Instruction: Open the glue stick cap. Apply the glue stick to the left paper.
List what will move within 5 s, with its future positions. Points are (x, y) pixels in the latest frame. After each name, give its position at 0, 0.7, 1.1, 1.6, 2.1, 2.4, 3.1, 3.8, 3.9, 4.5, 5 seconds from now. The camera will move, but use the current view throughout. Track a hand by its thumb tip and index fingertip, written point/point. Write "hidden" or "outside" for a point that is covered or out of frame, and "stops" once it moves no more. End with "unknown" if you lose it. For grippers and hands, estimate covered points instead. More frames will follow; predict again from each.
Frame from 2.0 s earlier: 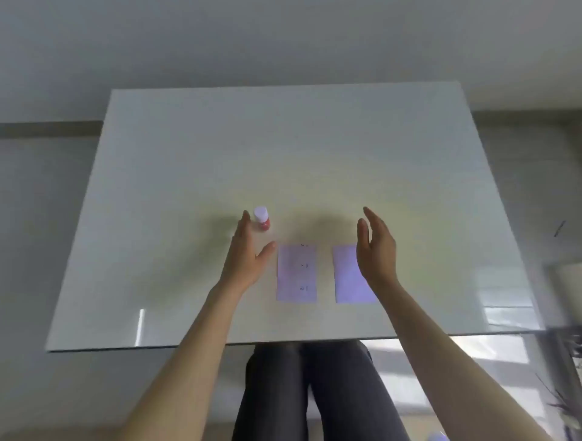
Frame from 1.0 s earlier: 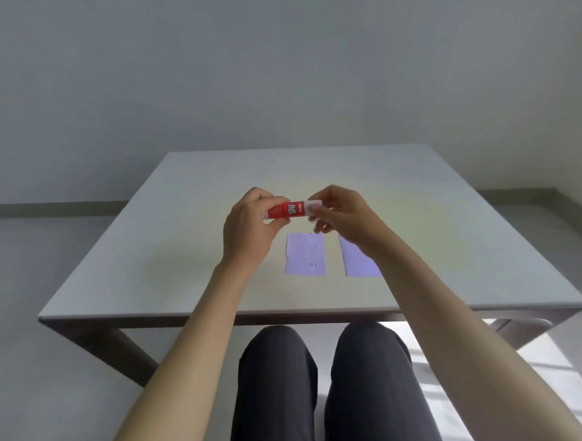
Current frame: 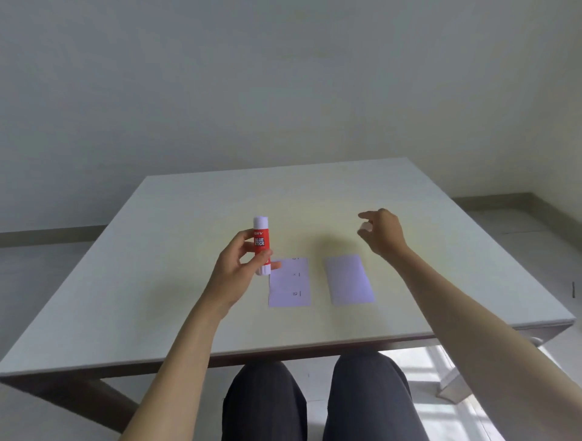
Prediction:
red glue stick: (262, 244) (270, 231) (282, 240) (280, 238) (283, 244) (285, 246) (329, 242) (289, 280) (298, 264) (305, 271) (313, 285)
white glue stick cap: (334, 241) (366, 239) stops
left hand: (268, 248)/(268, 236) (275, 224)/(266, 231) (288, 232)/(287, 233) (278, 231)/(284, 230) (284, 240)/(286, 235) (285, 242)/(289, 241) (269, 265)/(264, 236) (281, 295)/(272, 254) (279, 298)/(271, 255) (279, 299)/(272, 255) (279, 296)/(279, 264)
right hand: (364, 229)/(361, 216) (285, 252)/(287, 244) (302, 243)/(296, 271) (298, 237)/(292, 270) (303, 253)/(291, 275) (298, 261)/(291, 269) (330, 242)/(321, 239) (285, 278)/(283, 284) (296, 260)/(293, 264) (303, 271)/(303, 268) (309, 280)/(308, 286)

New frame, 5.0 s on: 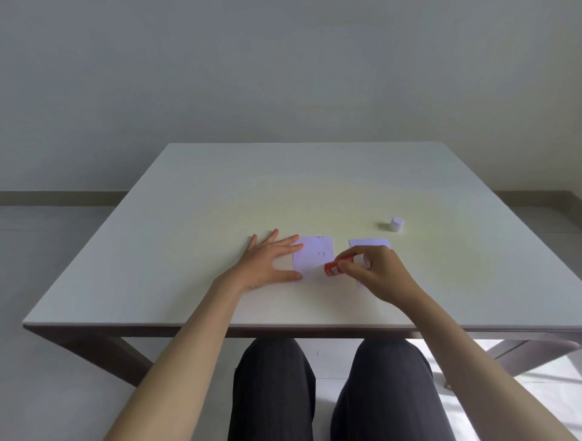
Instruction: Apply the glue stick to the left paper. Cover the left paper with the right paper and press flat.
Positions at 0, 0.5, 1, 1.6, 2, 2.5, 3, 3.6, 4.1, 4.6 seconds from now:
red glue stick: (340, 266) (345, 248) (326, 251) (355, 219) (308, 220) (272, 198) (271, 203) stops
purple paper with small marks: (314, 260) (314, 260) (314, 260) (314, 260) (314, 260) (314, 260) (318, 262) (310, 296) (374, 237) (392, 251)
left hand: (302, 275)/(303, 243) (301, 277)/(297, 235) (303, 278)/(296, 234) (301, 271)/(297, 228) (310, 224)/(313, 222) (273, 198)/(273, 204) (272, 201)/(269, 206) (267, 194)/(264, 182) (348, 247)/(348, 254) (367, 250)/(362, 261)
right hand: (338, 261)/(336, 267) (344, 244)/(341, 246) (324, 248)/(321, 251) (363, 217)/(359, 219) (313, 234)/(302, 243) (301, 290)/(304, 267) (275, 320)/(304, 306) (320, 346)/(312, 336) (392, 249)/(388, 253) (412, 262)/(412, 269)

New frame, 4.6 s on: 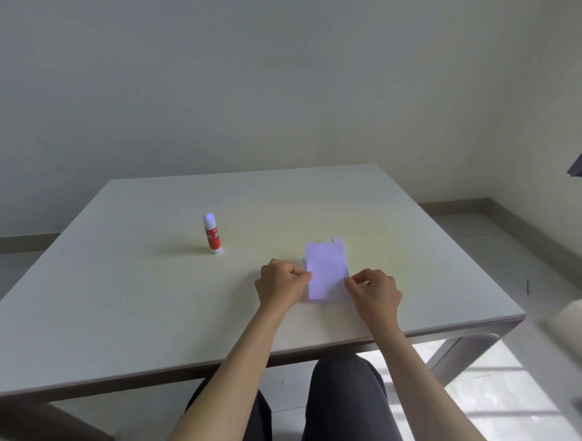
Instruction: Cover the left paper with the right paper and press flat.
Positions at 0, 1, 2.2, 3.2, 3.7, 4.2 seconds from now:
purple paper with small marks: (326, 270) (314, 279) (282, 280) (280, 282) stops
left hand: (308, 271)/(303, 282) (297, 279)/(295, 255) (272, 299)/(267, 266) (270, 299)/(266, 265) (269, 300)/(264, 265) (220, 245)/(188, 231)
right hand: (349, 278)/(350, 284) (333, 284)/(326, 274) (272, 299)/(270, 275) (268, 307)/(271, 277) (276, 285)/(286, 254) (302, 261)/(309, 237)

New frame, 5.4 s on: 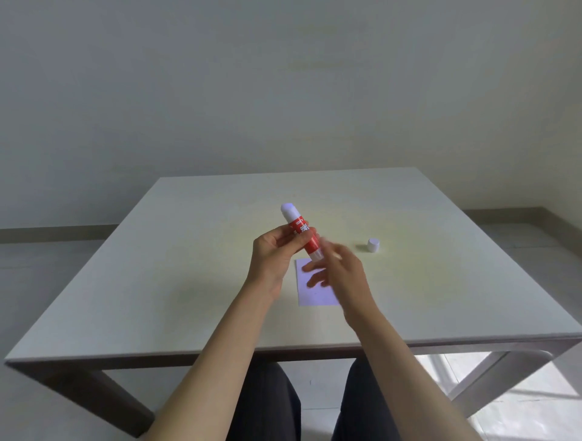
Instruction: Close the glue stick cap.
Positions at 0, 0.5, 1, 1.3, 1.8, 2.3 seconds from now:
red glue stick: (303, 233) (309, 235) (309, 243) (292, 244) (297, 252) (293, 257)
white glue stick cap: (374, 245) (374, 245) (374, 245) (372, 244) (323, 234) (310, 249)
left hand: (312, 232)/(314, 229) (320, 235)/(317, 231) (319, 240)/(313, 237) (302, 250)/(297, 241) (311, 256)/(302, 245) (304, 260)/(297, 249)
right hand: (318, 238)/(313, 250) (326, 244)/(323, 249) (310, 267)/(323, 261) (368, 255)/(365, 237) (322, 237)/(323, 227) (307, 259)/(306, 240)

